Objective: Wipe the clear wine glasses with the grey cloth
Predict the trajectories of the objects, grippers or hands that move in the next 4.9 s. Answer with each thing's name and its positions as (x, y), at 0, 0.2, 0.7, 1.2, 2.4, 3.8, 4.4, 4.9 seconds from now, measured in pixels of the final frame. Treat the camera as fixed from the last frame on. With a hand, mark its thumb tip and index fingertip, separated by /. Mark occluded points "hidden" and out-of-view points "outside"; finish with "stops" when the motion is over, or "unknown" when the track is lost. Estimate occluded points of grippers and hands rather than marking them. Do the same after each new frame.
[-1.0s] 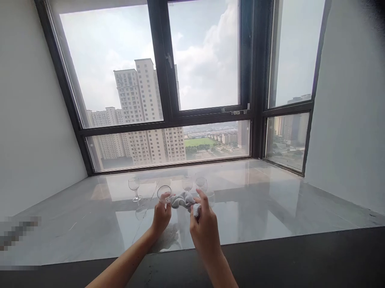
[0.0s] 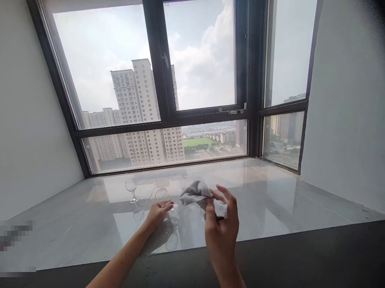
grey cloth: (199, 195) (261, 190) (238, 204) (237, 205) stops
clear wine glass: (164, 200) (171, 203) (176, 200) (179, 197) (188, 192) stops
left hand: (175, 204)/(175, 206) (178, 208)/(177, 210) (179, 210)/(176, 213) (181, 215)/(183, 213) (187, 230)/(191, 216) (187, 225)/(190, 215) (137, 200)/(137, 207) (140, 195)/(134, 198)
right hand: (211, 199)/(217, 187) (270, 198)/(288, 192) (242, 207)/(244, 198) (241, 208)/(242, 200) (239, 208)/(240, 200) stops

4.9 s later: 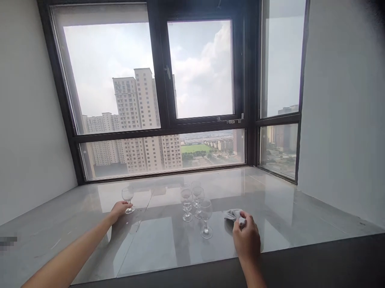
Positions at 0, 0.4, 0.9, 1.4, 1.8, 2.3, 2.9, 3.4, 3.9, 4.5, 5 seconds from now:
clear wine glass: (128, 198) (153, 201) (189, 225) (192, 228) stops
left hand: (137, 203)/(131, 206) (156, 206)/(154, 210) (179, 230)/(179, 234) stops

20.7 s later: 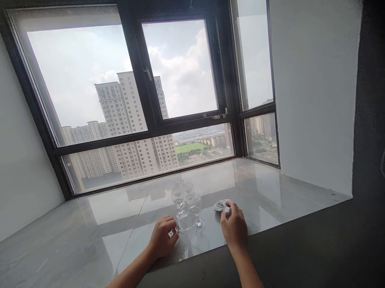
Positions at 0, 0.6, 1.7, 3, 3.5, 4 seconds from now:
grey cloth: (223, 206) (222, 207) (193, 202) (180, 216) (179, 226) (178, 226)
left hand: (172, 232)/(171, 235) (172, 232)/(171, 235) (174, 229)/(173, 236) (177, 225)/(177, 233) unknown
right hand: (226, 210)/(225, 203) (226, 210)/(225, 203) (199, 207)/(198, 197) (181, 225)/(179, 198) (171, 238)/(172, 206) (177, 243)/(171, 206)

